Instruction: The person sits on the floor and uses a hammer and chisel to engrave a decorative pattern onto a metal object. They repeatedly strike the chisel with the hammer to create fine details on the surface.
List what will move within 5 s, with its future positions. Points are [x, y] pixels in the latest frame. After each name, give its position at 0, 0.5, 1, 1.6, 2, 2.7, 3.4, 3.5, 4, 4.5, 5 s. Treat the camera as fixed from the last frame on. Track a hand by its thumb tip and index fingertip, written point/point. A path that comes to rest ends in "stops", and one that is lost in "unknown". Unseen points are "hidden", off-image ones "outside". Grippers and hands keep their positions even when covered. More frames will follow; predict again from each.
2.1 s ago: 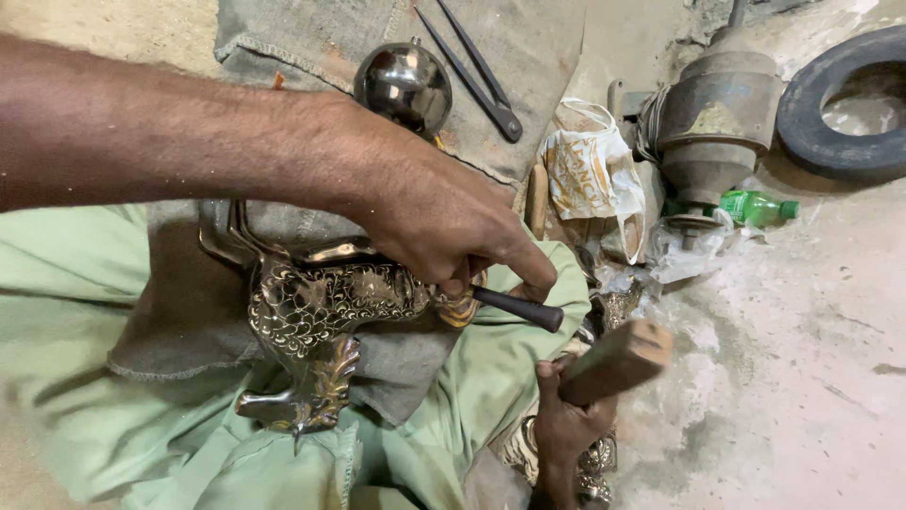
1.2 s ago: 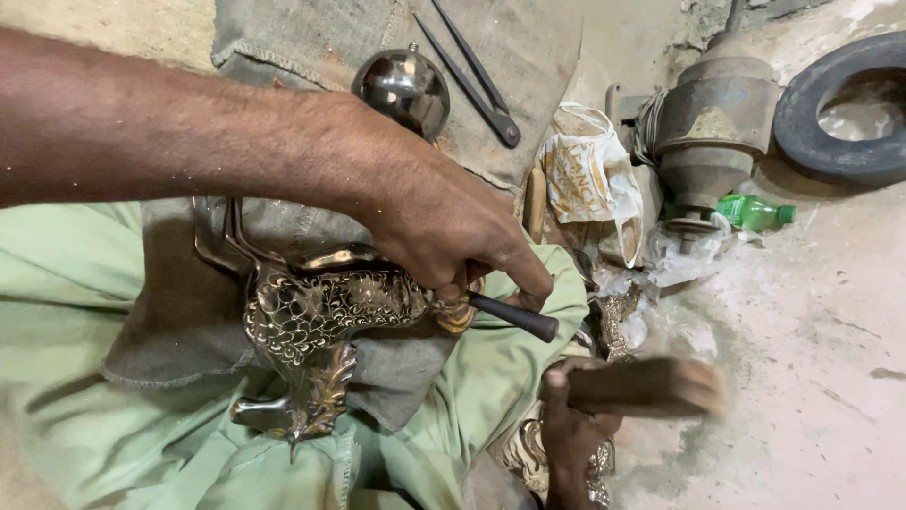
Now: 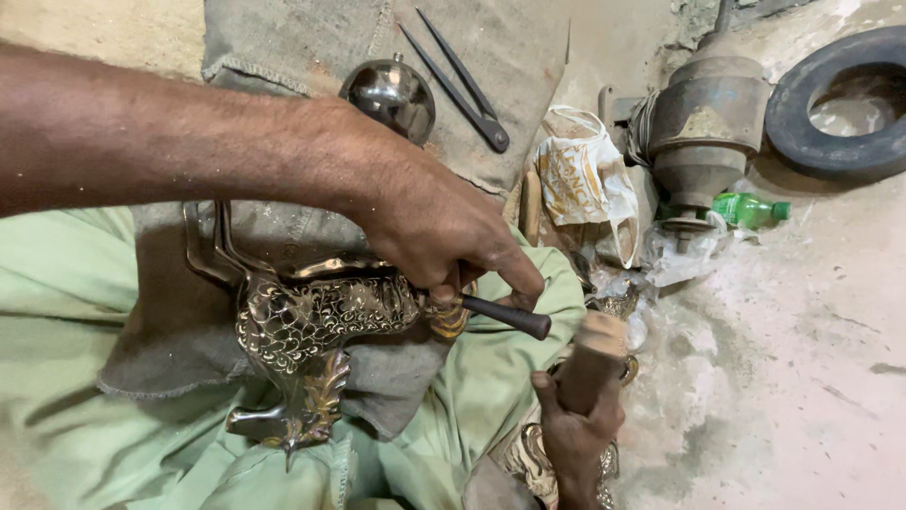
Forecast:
wooden mallet stick: [590, 368] [583, 327] [569, 294] [546, 373] [591, 450] [591, 437] [620, 384] [665, 382] [614, 378] [623, 315] [619, 286]
dark-handled chisel: [501, 315] [557, 139] [458, 278] [426, 337] [410, 367] hidden hidden hidden hidden hidden [471, 322]
left hand: [450, 309]/[506, 301] [500, 213]/[554, 126] [445, 345]/[460, 252] [392, 362]/[411, 354] [421, 380]/[437, 351] [408, 369]/[420, 349] [388, 364]/[386, 345] [385, 360]/[379, 335] [369, 367]/[375, 356] [465, 349]/[481, 287] [455, 339]/[484, 306]
right hand: [532, 372]/[571, 367] [528, 373]/[569, 356] [529, 365]/[569, 324] [635, 369]/[666, 364] [676, 377]/[707, 369] [702, 353]/[732, 346] [710, 329]/[754, 347] [716, 326]/[757, 344] [693, 326]/[731, 333] [709, 325]/[719, 312] [672, 297]/[704, 284]

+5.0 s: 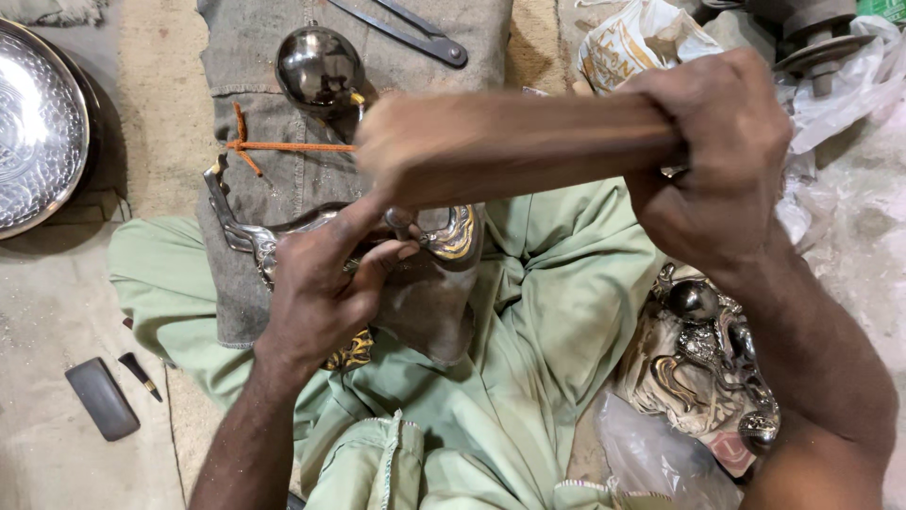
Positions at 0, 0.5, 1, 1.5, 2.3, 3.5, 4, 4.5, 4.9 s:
wooden mallet stick: [552, 142] [567, 166] [552, 144] [540, 129] [536, 116] [582, 93] [500, 44] [451, 35] [439, 85]
dark-handled chisel: [401, 225] hidden hidden hidden [396, 205] [363, 170] [392, 167] [400, 171] [399, 157]
left hand: [399, 247]/[399, 206] [400, 253]/[395, 206] [397, 242]/[384, 183] [399, 238]/[388, 190] [388, 235]/[384, 174] [383, 216]/[352, 132] [387, 213]/[389, 130] [395, 220]/[389, 150] [390, 202]/[387, 130]
right hand: [636, 132]/[638, 96] [667, 108]/[659, 100] [669, 126]/[653, 94] [616, 80]/[630, 50] [626, 87]/[634, 44] [595, 170]/[645, 83] [539, 168]/[544, 54] [544, 137]/[507, 41] [545, 133]/[495, 57]

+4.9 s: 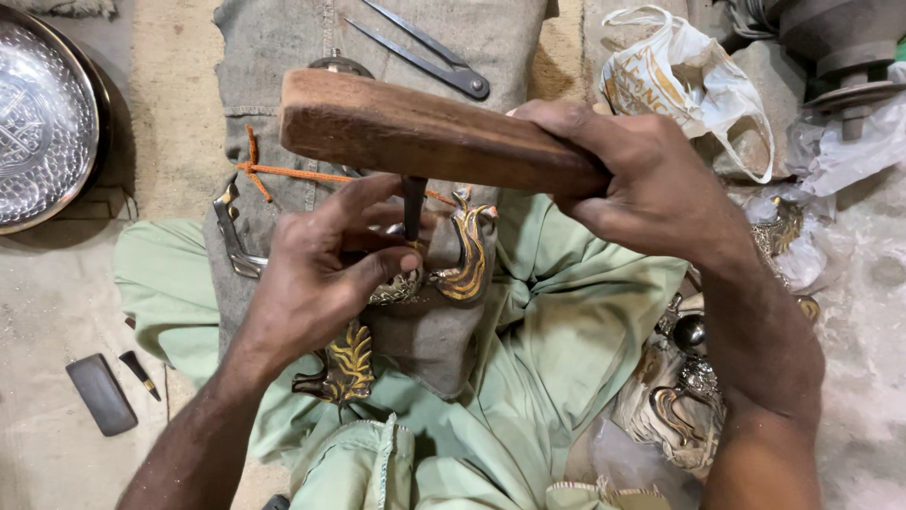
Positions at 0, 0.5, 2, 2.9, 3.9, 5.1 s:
wooden mallet stick: [460, 139] [462, 86] [490, 136] [527, 158] [524, 137] [532, 114]
dark-handled chisel: [413, 210] [419, 205] [419, 205] [376, 195] [406, 204] [407, 186]
left hand: [401, 254]/[403, 182] [413, 256]/[412, 174] [413, 255]/[407, 175] [396, 254]/[383, 167] [406, 257]/[395, 171] [408, 240]/[396, 152]
right hand: [566, 193]/[521, 118] [540, 182]/[521, 91] [567, 204]/[538, 124] [586, 225]/[588, 149] [627, 175]/[599, 112] [615, 158]/[590, 98]

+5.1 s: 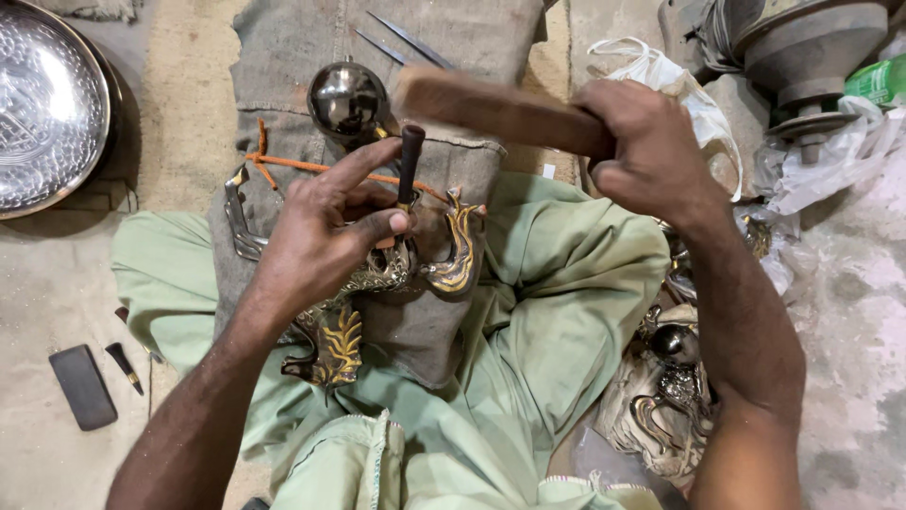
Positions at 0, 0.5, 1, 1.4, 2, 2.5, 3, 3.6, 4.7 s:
wooden mallet stick: [521, 116] [556, 81] [570, 81] [539, 129] [509, 104] [509, 104] [511, 61] [470, 104] [492, 125]
dark-handled chisel: [408, 170] [410, 172] [410, 179] [375, 156] [398, 167] [391, 158] [399, 158] [399, 155] [402, 165]
left hand: [406, 219]/[399, 140] [407, 222]/[400, 143] [401, 229]/[400, 148] [389, 214]/[376, 129] [396, 213]/[384, 134] [396, 215]/[383, 133] [398, 209]/[389, 132] [398, 209]/[388, 132] [393, 212]/[380, 132]
right hand: [594, 158]/[572, 102] [594, 163]/[584, 127] [599, 176]/[590, 121] [597, 176]/[588, 132] [588, 147]/[569, 101] [596, 161]/[569, 109] [543, 142]/[529, 85] [556, 156]/[538, 113] [577, 184]/[566, 147]

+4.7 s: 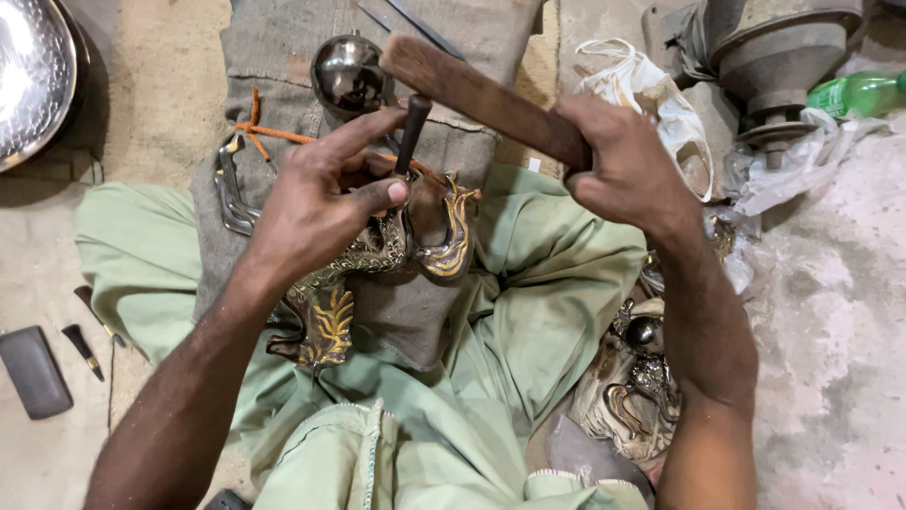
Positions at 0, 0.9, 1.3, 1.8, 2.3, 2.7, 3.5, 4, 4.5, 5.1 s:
wooden mallet stick: [495, 108] [523, 151] [549, 211] [598, 268] [586, 284] [607, 282] [643, 270] [609, 278] [674, 291] [678, 297]
dark-handled chisel: [411, 139] [248, 210] [379, 145] [477, 231] [471, 241] [474, 218] [480, 225] [476, 229] [473, 233] [466, 236]
engraved metal horse figurine: [351, 258] [389, 264] [367, 277] stops
left hand: [400, 185]/[390, 103] [283, 255]/[259, 198] [366, 211]/[382, 141] [433, 247]/[490, 216] [431, 240]/[488, 227] [430, 235]/[482, 202] [431, 229]/[493, 209] [428, 237]/[492, 219] [424, 239]/[492, 218] [424, 246]/[490, 225]
right hand: [575, 170]/[567, 133] [473, 221]/[497, 181] [511, 282]/[548, 244] [566, 334]/[616, 298] [580, 331]/[617, 316] [571, 329]/[618, 303] [571, 318]/[613, 292] [569, 323]/[611, 296] [567, 331]/[615, 303] [568, 332]/[601, 319]

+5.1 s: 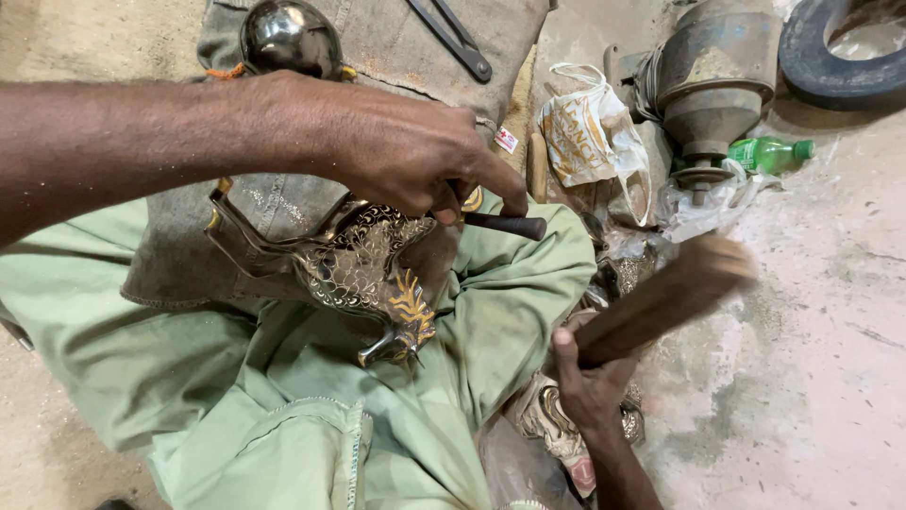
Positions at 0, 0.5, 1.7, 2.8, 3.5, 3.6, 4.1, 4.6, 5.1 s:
wooden mallet stick: [654, 305] [577, 284] [588, 273] [639, 260] [628, 260] [634, 260] [614, 255] [589, 255] [693, 262]
dark-handled chisel: [500, 222] [496, 218] [499, 203] [495, 199] [493, 202] [493, 202] [491, 203] [491, 192] [477, 195]
left hand: [454, 228]/[525, 215] [457, 227]/[523, 210] [437, 208]/[507, 193] [436, 204]/[480, 184] [435, 205]/[510, 190] [438, 206]/[509, 192] [433, 205]/[519, 189] [440, 204]/[514, 181] [427, 208]/[507, 181]
right hand: [550, 331]/[580, 321] [554, 330]/[599, 303] [552, 315]/[593, 294] [544, 298]/[580, 274] [547, 295]/[580, 278] [552, 295]/[584, 280] [554, 297]/[589, 282] [556, 302]/[604, 281] [563, 288]/[611, 261]

